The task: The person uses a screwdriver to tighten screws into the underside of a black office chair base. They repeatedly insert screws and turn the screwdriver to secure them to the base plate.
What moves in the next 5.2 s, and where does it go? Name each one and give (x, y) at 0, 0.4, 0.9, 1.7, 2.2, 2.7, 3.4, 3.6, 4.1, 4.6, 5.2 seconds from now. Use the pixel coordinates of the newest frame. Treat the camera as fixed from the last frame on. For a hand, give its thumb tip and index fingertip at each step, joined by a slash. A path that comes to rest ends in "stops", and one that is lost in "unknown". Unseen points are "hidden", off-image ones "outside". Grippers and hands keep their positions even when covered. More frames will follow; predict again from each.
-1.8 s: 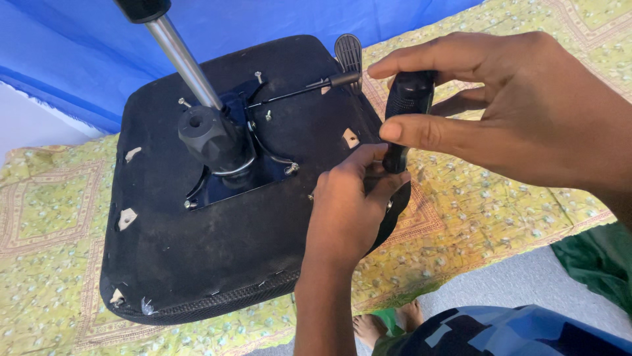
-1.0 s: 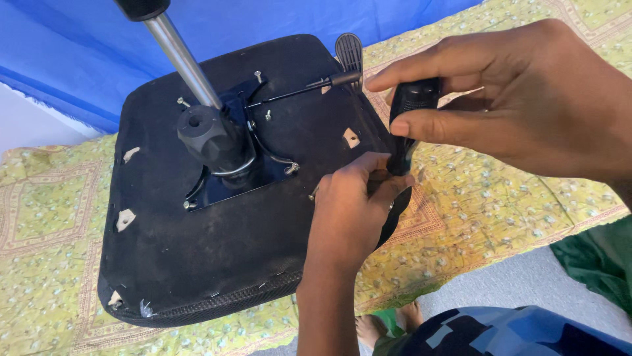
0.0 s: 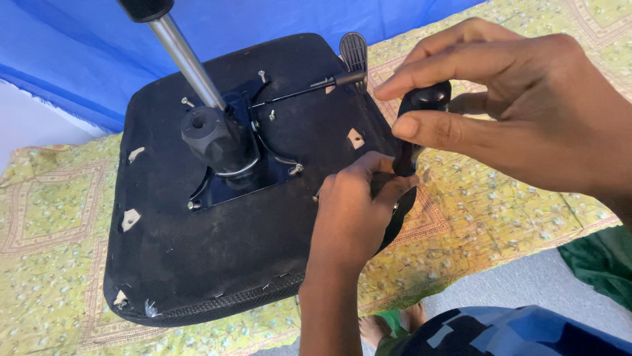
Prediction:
black-handled screwdriver: (409, 146) (410, 134) (403, 141) (408, 132) (406, 134) (406, 137) (412, 124) (411, 122) (410, 124) (407, 121) (399, 121)
left hand: (407, 179)/(400, 175) (409, 182)/(395, 180) (409, 181)/(390, 162) (424, 172)/(411, 177) (427, 171)/(414, 169) (430, 172)/(415, 162) (424, 175)/(404, 156) (424, 174)/(401, 163) (416, 182)/(393, 151) (425, 178)/(401, 153) (415, 167)/(396, 158)
right hand: (413, 127)/(392, 95) (424, 128)/(392, 92) (415, 132)/(396, 80) (417, 141)/(394, 97) (423, 136)/(398, 96) (424, 134)/(399, 88) (418, 133)/(395, 93) (416, 136)/(425, 67) (424, 131)/(411, 80) (414, 128)/(399, 97) (406, 133)/(398, 76)

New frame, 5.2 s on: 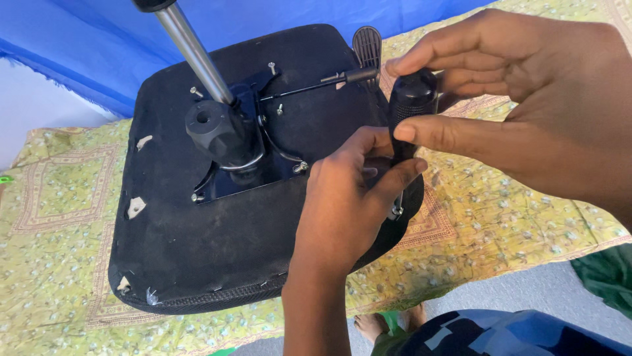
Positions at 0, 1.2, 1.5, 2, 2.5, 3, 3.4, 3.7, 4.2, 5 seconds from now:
left hand: (421, 166)/(402, 155) (411, 173)/(398, 154) (413, 172)/(396, 145) (420, 178)/(394, 162) (423, 178)/(397, 172) (417, 163)/(397, 153) (421, 164)/(400, 145) (425, 168)/(395, 160) (416, 168)/(397, 149) (421, 165)/(400, 156)
right hand: (414, 131)/(408, 70) (412, 133)/(415, 46) (419, 118)/(418, 59) (407, 123)/(398, 84) (404, 130)/(402, 80) (402, 127)/(395, 77) (414, 122)/(406, 64) (408, 114)/(403, 71) (404, 124)/(388, 79) (400, 128)/(395, 63)

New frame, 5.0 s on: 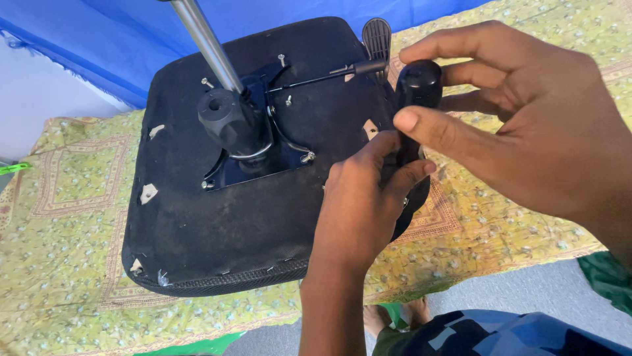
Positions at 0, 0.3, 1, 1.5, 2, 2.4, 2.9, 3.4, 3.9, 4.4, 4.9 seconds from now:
black-handled screwdriver: (416, 105) (416, 120) (415, 119) (424, 108) (421, 108) (421, 103) (423, 107) (417, 132) (409, 144) (416, 139) (425, 135)
left hand: (432, 162)/(411, 153) (436, 165)/(407, 147) (435, 164)/(408, 152) (422, 154)/(404, 124) (424, 162)/(404, 136) (424, 161)/(398, 137) (427, 164)/(400, 138) (426, 161)/(415, 141) (426, 178)/(406, 176) (432, 181)/(411, 176) (429, 176)/(420, 146)
right hand: (413, 124)/(411, 58) (422, 100)/(417, 54) (418, 96)/(435, 55) (424, 106)/(436, 44) (422, 123)/(417, 50) (417, 117)/(413, 55) (422, 106)/(437, 40) (433, 118)/(412, 64) (427, 123)/(397, 93) (405, 143)/(388, 87) (426, 152)/(421, 99)

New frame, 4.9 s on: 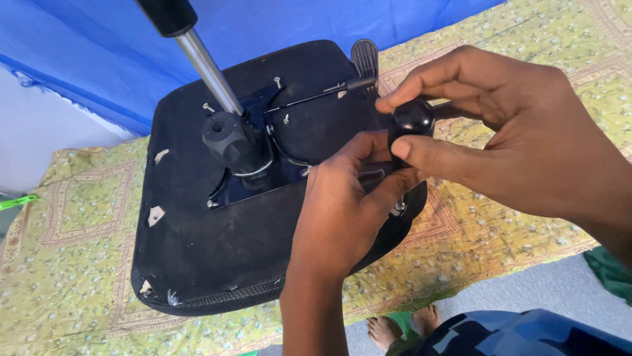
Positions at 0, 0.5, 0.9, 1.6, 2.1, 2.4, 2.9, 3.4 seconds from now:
black-handled screwdriver: (409, 134) (410, 147) (403, 151) (404, 151) (401, 145) (399, 148) (406, 149) (411, 147)
left hand: (417, 172)/(406, 146) (425, 183)/(410, 165) (412, 195)/(396, 174) (405, 185)/(405, 162) (396, 182)/(402, 158) (402, 186)/(390, 165) (405, 173)/(399, 131) (430, 174)/(403, 141)
right hand: (410, 150)/(400, 102) (420, 153)/(406, 108) (404, 155)/(391, 115) (411, 139)/(393, 111) (419, 128)/(396, 110) (406, 141)/(391, 110) (419, 137)/(402, 108) (428, 133)/(413, 105)

